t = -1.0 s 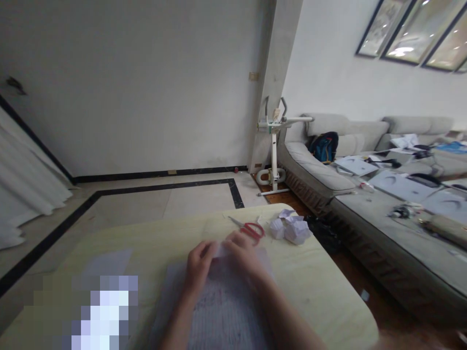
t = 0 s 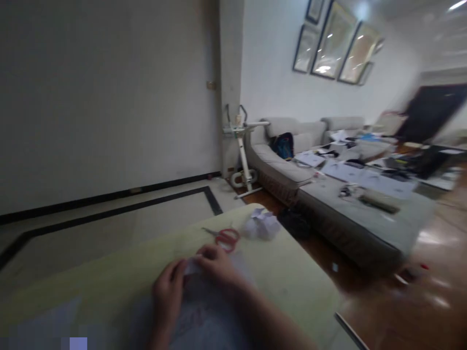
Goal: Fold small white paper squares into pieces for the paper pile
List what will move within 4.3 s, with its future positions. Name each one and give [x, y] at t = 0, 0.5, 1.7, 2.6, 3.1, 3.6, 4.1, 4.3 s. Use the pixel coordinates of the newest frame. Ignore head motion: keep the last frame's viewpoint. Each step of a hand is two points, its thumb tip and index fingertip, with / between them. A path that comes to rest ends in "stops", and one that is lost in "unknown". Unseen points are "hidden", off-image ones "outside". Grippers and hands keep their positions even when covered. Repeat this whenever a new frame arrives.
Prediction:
small white folded paper: [191, 266] [186, 264] [187, 263] [186, 263] [190, 257] [192, 259] [185, 264] [185, 261]
left hand: [189, 258]/[190, 263] [184, 258]/[186, 265] [183, 259]/[183, 269] [180, 259]/[185, 263] [194, 265]/[186, 247] [186, 260]/[191, 254] [178, 259]/[181, 259] [187, 260]/[186, 255]

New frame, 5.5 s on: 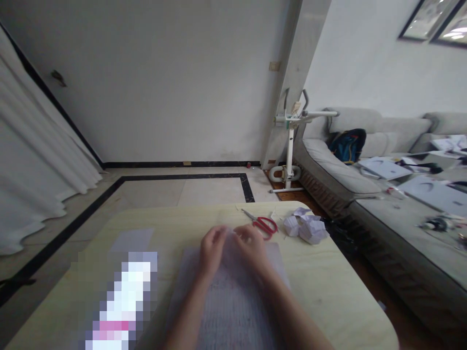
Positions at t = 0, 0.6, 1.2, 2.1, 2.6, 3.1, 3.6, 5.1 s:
left hand: [226, 230]/[226, 228] [224, 230]/[227, 229] [227, 235]/[230, 234] [226, 235]/[229, 234] [231, 232]/[232, 226] [234, 236]/[234, 226] [236, 239]/[235, 229] [236, 236]/[237, 236]

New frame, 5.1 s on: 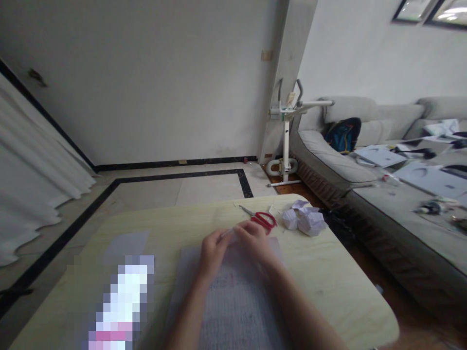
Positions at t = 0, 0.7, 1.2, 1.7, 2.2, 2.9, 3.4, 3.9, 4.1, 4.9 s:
small white folded paper: [231, 236] [233, 235] [235, 235] [233, 235] [235, 237] [234, 236] [233, 231] [231, 230] [228, 233] [226, 228]
left hand: [233, 232]/[235, 232] [233, 231]/[234, 232] [231, 231]/[234, 234] [231, 230]/[232, 231] [232, 233]/[233, 235] [231, 232]/[231, 233] [228, 230]/[229, 231] [227, 229]/[227, 228] [224, 229]/[225, 232] [226, 228]/[228, 226]

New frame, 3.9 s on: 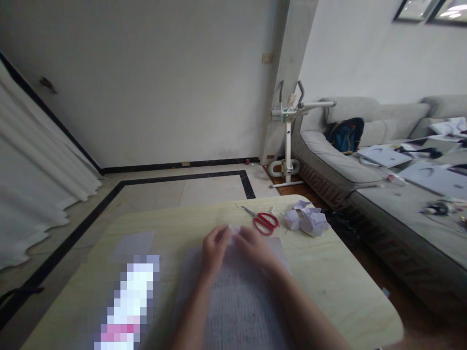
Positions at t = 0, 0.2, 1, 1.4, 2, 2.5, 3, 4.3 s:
small white folded paper: [234, 230] [231, 234] [229, 228] [234, 233] [232, 238] [233, 242] [239, 238] [238, 234]
left hand: [230, 229]/[230, 228] [227, 229]/[229, 233] [230, 228]/[231, 227] [231, 230]/[233, 227] [220, 225]/[232, 229] [232, 230]/[240, 237] [237, 233]/[244, 233] [234, 231]/[239, 230]

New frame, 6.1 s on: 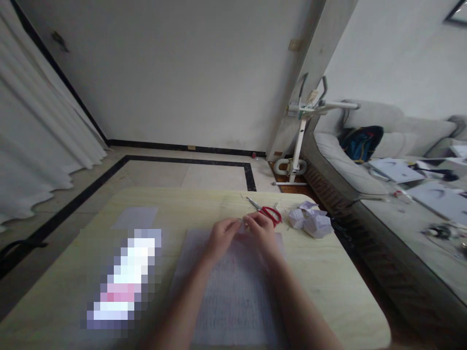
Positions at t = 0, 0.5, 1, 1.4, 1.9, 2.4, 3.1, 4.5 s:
left hand: [242, 222]/[248, 225] [240, 221]/[244, 224] [240, 221]/[244, 221] [239, 220]/[242, 223] [237, 222]/[239, 227] [237, 222]/[239, 228] [233, 219]/[235, 224] [237, 219]/[239, 215]
right hand: [246, 218]/[245, 223] [245, 217]/[243, 222] [243, 219]/[242, 223] [244, 218]/[242, 222] [244, 219]/[242, 223] [242, 221]/[243, 226] [239, 217]/[243, 226] [236, 226]/[235, 220]

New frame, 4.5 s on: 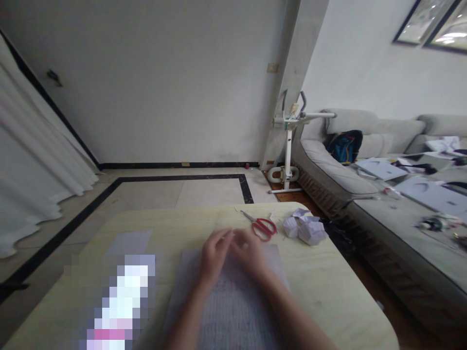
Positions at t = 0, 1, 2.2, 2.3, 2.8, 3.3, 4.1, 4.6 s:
left hand: [230, 234]/[233, 230] [230, 235]/[229, 237] [230, 236]/[230, 241] [230, 235]/[231, 236] [229, 234]/[231, 236] [229, 234]/[230, 240] [230, 237]/[230, 240] [226, 234]/[227, 238]
right hand: [231, 241]/[229, 235] [233, 237]/[236, 238] [229, 244]/[234, 252] [230, 242]/[235, 250] [232, 242]/[231, 245] [230, 241]/[230, 246] [230, 241]/[234, 250] [230, 245]/[228, 250]

